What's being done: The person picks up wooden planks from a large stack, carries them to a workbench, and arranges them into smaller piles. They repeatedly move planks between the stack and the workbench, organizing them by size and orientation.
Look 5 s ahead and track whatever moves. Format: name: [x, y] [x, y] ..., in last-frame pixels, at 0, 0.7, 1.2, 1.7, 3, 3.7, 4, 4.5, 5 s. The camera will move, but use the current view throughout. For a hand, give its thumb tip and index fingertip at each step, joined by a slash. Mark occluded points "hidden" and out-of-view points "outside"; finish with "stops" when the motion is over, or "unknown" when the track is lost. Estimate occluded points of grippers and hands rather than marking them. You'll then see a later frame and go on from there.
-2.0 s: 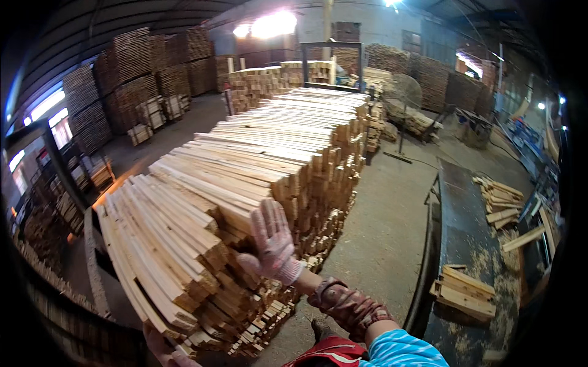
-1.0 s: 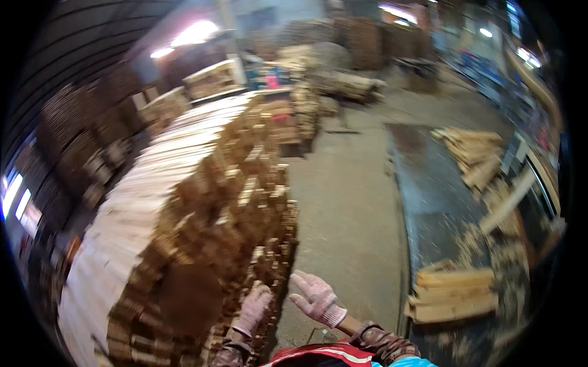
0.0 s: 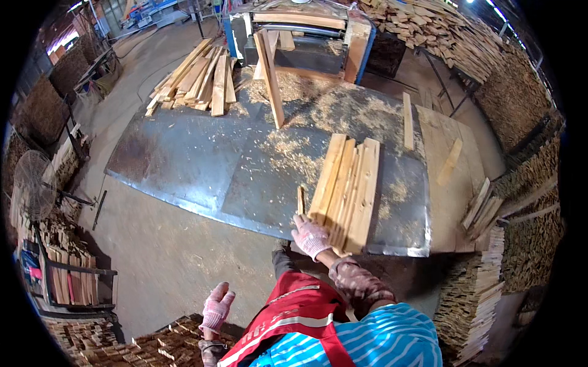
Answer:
bark-edged wooden plank: [270, 80] [270, 80] [259, 121] [253, 121] [265, 118] [249, 124] [242, 115] [257, 133] [257, 117]
left hand: [232, 295]/[226, 285] [232, 147]/[228, 140] [272, 130]/[272, 135] [261, 138]/[263, 138] [267, 85]/[272, 89] [244, 97]/[253, 101] [227, 92]/[237, 98] [235, 108]/[238, 112] [225, 112]/[235, 118]
right hand: [295, 232]/[301, 223] [219, 190]/[221, 181] [319, 209]/[339, 210] [328, 209]/[337, 216] [258, 136]/[257, 140] [243, 144]/[239, 148] [266, 147]/[271, 139] [277, 156]/[282, 133] [253, 159]/[259, 152]

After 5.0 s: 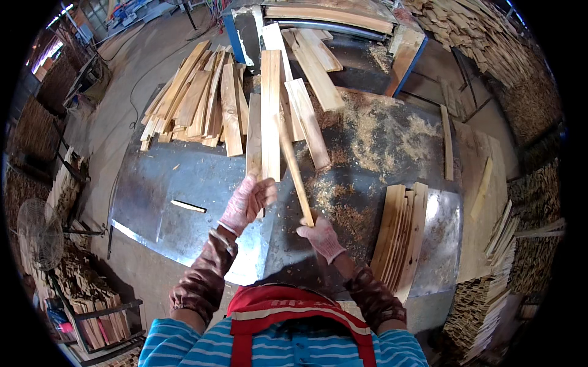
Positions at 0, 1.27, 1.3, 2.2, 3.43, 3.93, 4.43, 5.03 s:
bark-edged wooden plank: [294, 170] [313, 205] [313, 205] [216, 144] [183, 91] stops
pale wooden plank: [308, 124] [308, 124] [308, 124] [300, 134] [412, 226] hidden hidden hidden
wide knotty plank: hidden hidden hidden [297, 36] [297, 36] [291, 58] [306, 145] [369, 215]
brown-streaked plank: hidden hidden hidden [296, 65] [283, 74] [278, 126] [280, 194] [270, 201]
left hand: [256, 181]/[267, 179] [288, 250]/[280, 262] [289, 250]/[281, 262] [217, 193]/[214, 195] [285, 131]/[262, 119] [284, 145]/[269, 137] [274, 201]/[277, 197] [261, 192]/[267, 190]
right hand: [298, 232]/[302, 218] [347, 146]/[346, 144] [347, 146]/[346, 145] [330, 163]/[323, 170] [386, 250]/[385, 254] [295, 123]/[294, 123] [322, 191]/[317, 190] [357, 260]/[376, 253]

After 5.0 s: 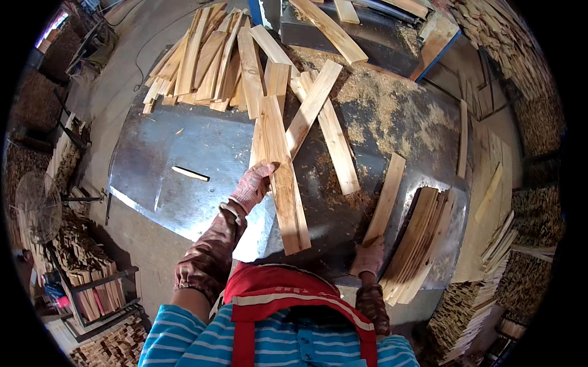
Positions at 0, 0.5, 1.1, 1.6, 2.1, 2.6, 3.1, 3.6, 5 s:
wide knotty plank: [384, 202] [408, 219] [413, 218] [413, 218] hidden hidden hidden hidden hidden
brown-streaked plank: [280, 174] [225, 195] [226, 180] [226, 180] [226, 180] [226, 180] [226, 180] hidden hidden
tan straight-grained plank: [277, 87] [277, 87] [271, 92] [243, 132] [246, 203] [206, 200] [212, 183] [201, 189] [166, 132]
pale knotted plank: [312, 110] [312, 110] [318, 139] [371, 224] [412, 197] [407, 233] [407, 233] [407, 233] hidden
whitish wooden plank: [261, 148] [261, 148] [261, 148] [261, 148] [261, 148] [286, 181] [291, 174] [251, 183] [222, 156]
left hand: [273, 164]/[278, 162] [224, 191]/[220, 184] [273, 178]/[255, 152] [243, 201]/[272, 191] [261, 237]/[262, 214] [216, 221]/[247, 218] [245, 225]/[252, 222] [233, 226]/[235, 219] [177, 168]/[180, 166]
right hand: [362, 246]/[381, 240] [391, 241]/[397, 236] [322, 153]/[321, 154] [377, 247]/[375, 245] [409, 227]/[398, 224] [289, 214]/[312, 192] [300, 216]/[309, 191] [269, 226]/[273, 199] [281, 133]/[293, 124]

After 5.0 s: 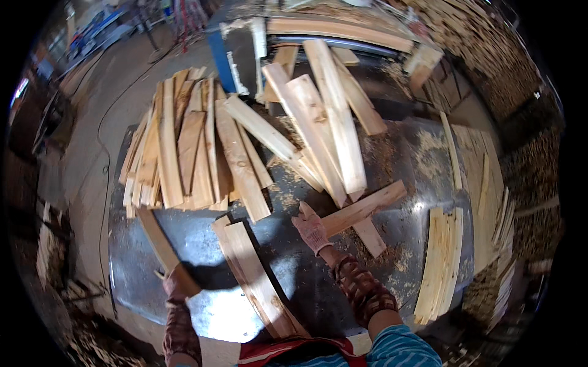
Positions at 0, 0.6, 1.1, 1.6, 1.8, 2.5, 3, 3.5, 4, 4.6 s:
tan straight-grained plank: [167, 250] [199, 286] stops
brown wooden plank: [361, 209] [361, 209] [361, 209] [361, 209] [361, 209] [384, 218] [395, 246] [285, 284] [300, 277] [300, 277]
long pale plank: [337, 115] [329, 121] [304, 210] [287, 254] [271, 266] [243, 250] [271, 278] [251, 267] stops
pale knotted plank: [317, 124] [317, 124] [347, 208] [357, 236] [327, 263] hidden hidden hidden hidden hidden
wide orange-faced plank: [303, 133] [303, 133] [303, 133] [303, 133] [303, 133] [303, 133] [303, 133] [303, 133] [321, 168] [285, 258]
tan wooden plank: hidden hidden hidden hidden hidden [400, 171] [400, 171] [400, 171] [362, 153] [366, 201]
left hand: [189, 277]/[190, 272] [207, 321]/[203, 318] [310, 263]/[309, 252] [256, 253]/[287, 242] [245, 258]/[279, 252] [243, 284]/[244, 280] [276, 287]/[266, 292] [276, 247]/[255, 233] [336, 184]/[331, 184] [280, 252]/[290, 245]
right hand: [294, 218]/[300, 203] [338, 189]/[352, 170] [309, 284]/[329, 256] [331, 251]/[350, 227] [310, 281]/[321, 257] [348, 219]/[375, 211] [376, 261]/[392, 249] [289, 291]/[293, 270] [369, 185]/[377, 174] [361, 236]/[376, 218]

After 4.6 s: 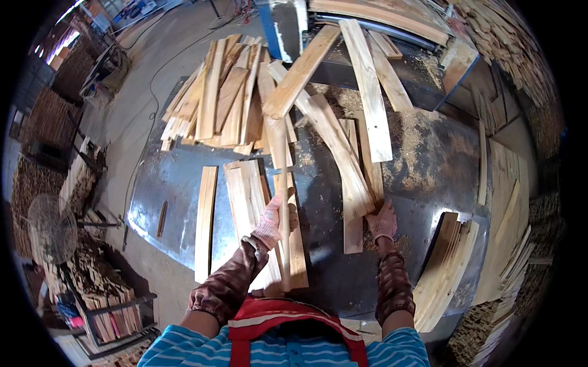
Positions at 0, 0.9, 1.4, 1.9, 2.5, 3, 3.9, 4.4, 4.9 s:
wide orange-faced plank: [281, 197] [208, 241] [256, 228] [264, 226] [291, 228] [291, 228] [292, 232] [231, 224] [201, 235]
tan wooden plank: [370, 165] [267, 226] [291, 230] [282, 225] [297, 239] [300, 258] hidden hidden hidden
bundle of wooden planks: hidden hidden [241, 220] [249, 226] [269, 224] [226, 227] [245, 228] [251, 229] [251, 229]
left hand: [281, 196]/[293, 193] [223, 220]/[241, 216] [259, 225]/[255, 224] [248, 235]/[243, 236] [277, 237]/[275, 232] [235, 246]/[229, 236] [262, 241]/[248, 227] [247, 230]/[244, 219] [205, 242]/[201, 241]
right hand: [369, 216]/[388, 203] [298, 267]/[311, 246] [318, 263]/[336, 236] [307, 256]/[322, 234] [303, 256]/[308, 241] [314, 268]/[318, 248] [313, 251]/[296, 247] [271, 254]/[273, 237] [279, 266]/[285, 247]

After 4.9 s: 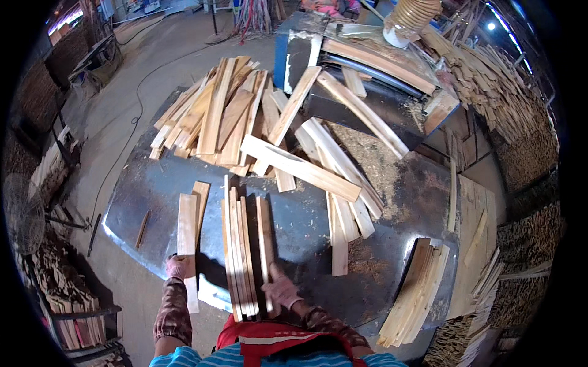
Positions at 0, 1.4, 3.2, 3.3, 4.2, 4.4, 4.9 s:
wide orange-faced plank: [187, 250] [201, 224] stops
bundle of wooden planks: [239, 248] [239, 248] [262, 255] [264, 255] stops
rough pale plank: [300, 169] [262, 205] hidden hidden hidden hidden hidden
reddish wooden plank: [364, 115] [346, 204] [295, 257] [293, 256] hidden hidden hidden
rough-edged knotty plank: hidden hidden [317, 138] [317, 138] [303, 154] [256, 148] [258, 111]
left hand: [188, 257]/[184, 256] [224, 214]/[225, 209] [242, 232]/[241, 232] [244, 229]/[241, 227] [308, 194]/[309, 195] [251, 170]/[254, 166] [287, 127]/[278, 120]
right hand: [267, 286]/[272, 268] [341, 224]/[337, 222] [291, 273]/[288, 277] [288, 275]/[286, 278] [312, 198]/[318, 186] [365, 186]/[347, 174] [378, 155]/[359, 142]

